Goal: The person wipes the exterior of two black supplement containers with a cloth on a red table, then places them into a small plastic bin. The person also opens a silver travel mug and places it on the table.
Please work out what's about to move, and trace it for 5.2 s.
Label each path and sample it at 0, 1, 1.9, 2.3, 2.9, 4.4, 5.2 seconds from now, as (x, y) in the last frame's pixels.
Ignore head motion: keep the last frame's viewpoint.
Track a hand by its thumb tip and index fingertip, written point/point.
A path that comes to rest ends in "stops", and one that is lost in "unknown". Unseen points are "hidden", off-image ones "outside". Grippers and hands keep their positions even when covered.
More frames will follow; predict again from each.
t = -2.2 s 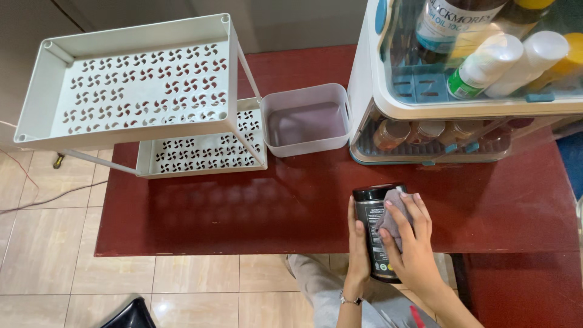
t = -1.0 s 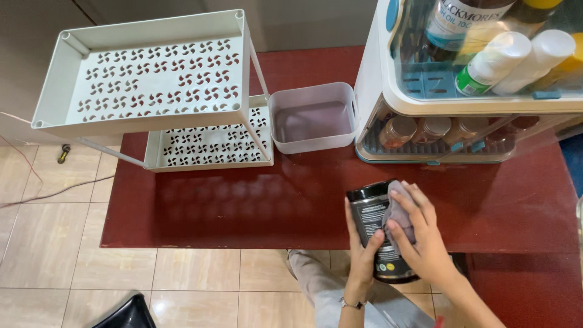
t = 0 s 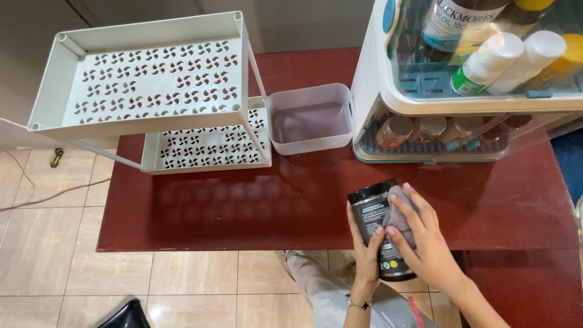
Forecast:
black supplement tub with barcode sticker on lid: (384, 230) (372, 217) (391, 230) (389, 225) (383, 217) (367, 228) (326, 189)
gray-purple cloth: (400, 216) (407, 219) (413, 200) (417, 204) (415, 209) (397, 204) (393, 212)
left hand: (381, 229)/(351, 202) (360, 218)/(335, 193) (378, 230)/(355, 200) (368, 221)/(355, 191) (385, 218)/(346, 190) (363, 230)/(323, 206) (327, 205)/(296, 168)
right hand: (392, 231)/(396, 199) (404, 218)/(399, 194) (410, 198)/(405, 175) (410, 212)/(403, 187) (393, 220)/(413, 183) (394, 205)/(396, 187) (349, 197)/(345, 170)

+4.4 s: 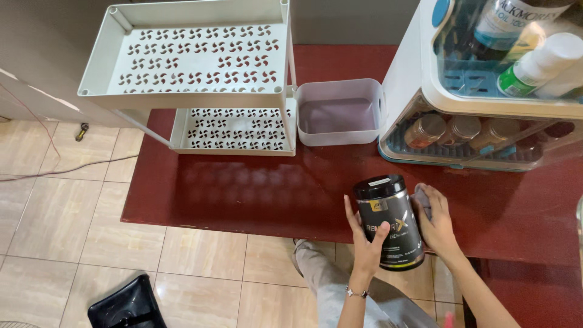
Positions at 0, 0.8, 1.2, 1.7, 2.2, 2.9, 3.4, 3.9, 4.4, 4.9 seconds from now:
black supplement tub with barcode sticker on lid: (390, 223) (345, 174) (321, 149) (331, 102) (363, 110) (372, 115) (367, 124) stops
gray-purple cloth: (422, 202) (417, 217) stops
translucent plastic bin: (339, 112) (339, 112) (349, 111) (346, 133) (337, 135) (341, 138) (340, 147) stops
left hand: (387, 224)/(346, 197) (351, 197)/(322, 158) (336, 183)/(307, 143) (346, 133)/(320, 103) (365, 139)/(345, 102) (365, 152)/(345, 114) (353, 158)/(342, 133) (353, 161)/(342, 132) (351, 156)/(346, 135) (382, 205)/(387, 181)
right hand: (418, 203)/(422, 185) (372, 191)/(370, 165) (367, 155)/(363, 131) (364, 167)/(374, 144) (367, 154)/(383, 138) (369, 159)/(387, 143) (374, 160)/(389, 144) (376, 165)/(390, 146) (374, 181)/(391, 157) (428, 226)/(457, 204)

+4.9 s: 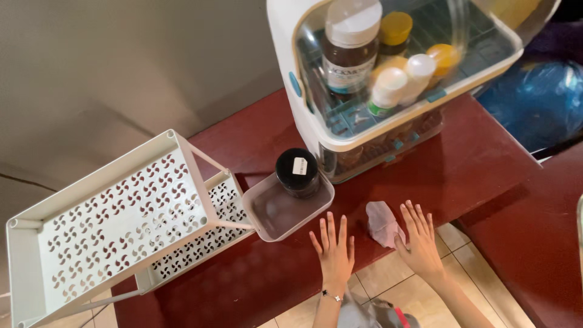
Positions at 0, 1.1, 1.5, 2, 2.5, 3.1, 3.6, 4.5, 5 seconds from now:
left hand: (351, 236)/(343, 215) (482, 303)/(489, 274) (512, 318)/(524, 291) outside/(570, 313) outside outside outside outside outside
right hand: (395, 235)/(404, 206) outside outside outside outside outside outside outside outside

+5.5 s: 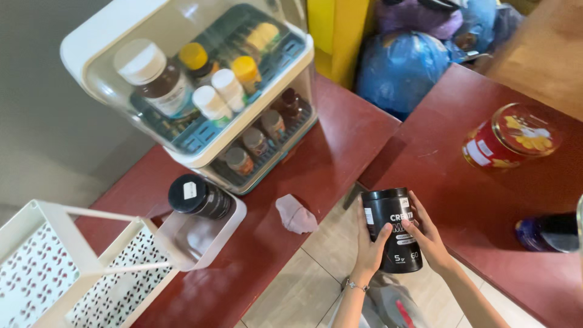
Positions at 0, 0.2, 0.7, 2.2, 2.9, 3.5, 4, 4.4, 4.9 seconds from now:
gray-purple cloth: (296, 214) (296, 214) hidden (268, 211) (239, 231) stops
black creatine tub with white lettering: (393, 231) (368, 221) (318, 217) (244, 247) (250, 252) (254, 249) (255, 249) (252, 250) (249, 247)
plain black screw lid: (385, 195) (354, 188) (288, 195) (224, 242) (205, 266) (229, 257) (215, 264) (219, 262) (214, 264)
left hand: (390, 224)/(361, 197) (360, 217)/(332, 195) (304, 216)/(275, 209) (249, 268)/(204, 256) (246, 260)/(215, 253) (260, 262)/(212, 250) stops
right hand: (405, 221)/(411, 194) (377, 211)/(380, 182) (332, 192)/(325, 177) (269, 212)/(270, 193) (206, 284)/(192, 253) (234, 276)/(219, 236) (228, 286)/(194, 271) (224, 284)/(202, 247) (219, 286)/(194, 255)

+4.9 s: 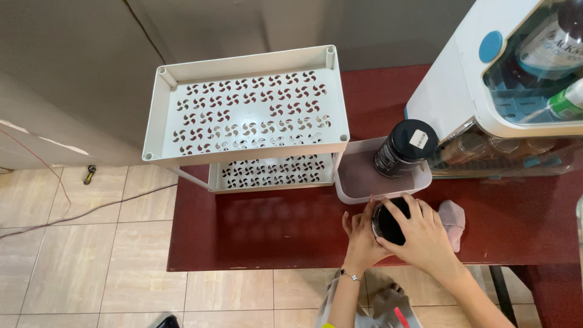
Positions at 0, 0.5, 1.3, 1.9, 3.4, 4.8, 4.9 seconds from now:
plain black screw lid: (397, 220) (423, 212) (415, 221) (397, 222) (393, 221) (397, 220) (398, 218)
right hand: (379, 240)/(382, 196) (423, 220)/(421, 191) (406, 235)/(404, 199) (391, 249)/(377, 213) (376, 247)/(366, 211) (389, 248)/(379, 213) (384, 241)/(389, 201)

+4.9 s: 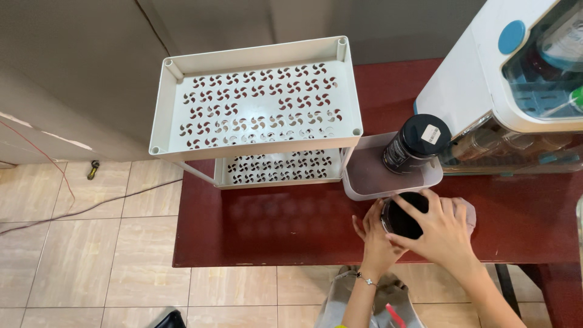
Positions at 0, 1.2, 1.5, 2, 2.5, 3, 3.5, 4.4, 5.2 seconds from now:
gray-purple cloth: (466, 216) (466, 216) (466, 216) (466, 216) (468, 210) (416, 231) (411, 217) (480, 187) (467, 186)
black creatine tub with white lettering: (402, 220) (397, 219) (397, 218) (406, 221) (401, 232) (391, 222) (393, 217) (404, 206) (401, 208)
plain black screw lid: (408, 216) (403, 216) (403, 214) (412, 218) (387, 200) (382, 182) (386, 181) (392, 171) (390, 172)
left hand: (414, 240)/(379, 202) (405, 237)/(377, 201) (406, 239)/(381, 203) (419, 243)/(378, 206) (403, 240)/(362, 202) (378, 210)/(355, 185) (381, 211)/(358, 184) (393, 194)/(365, 173) (392, 196)/(365, 174)
right hand: (394, 239)/(399, 198) (386, 230)/(382, 201) (382, 227)/(384, 197) (447, 196)/(456, 176) (462, 212)/(471, 190) (404, 253)/(391, 230) (389, 242)/(381, 226) (405, 201)/(399, 185) (402, 200)/(397, 182)

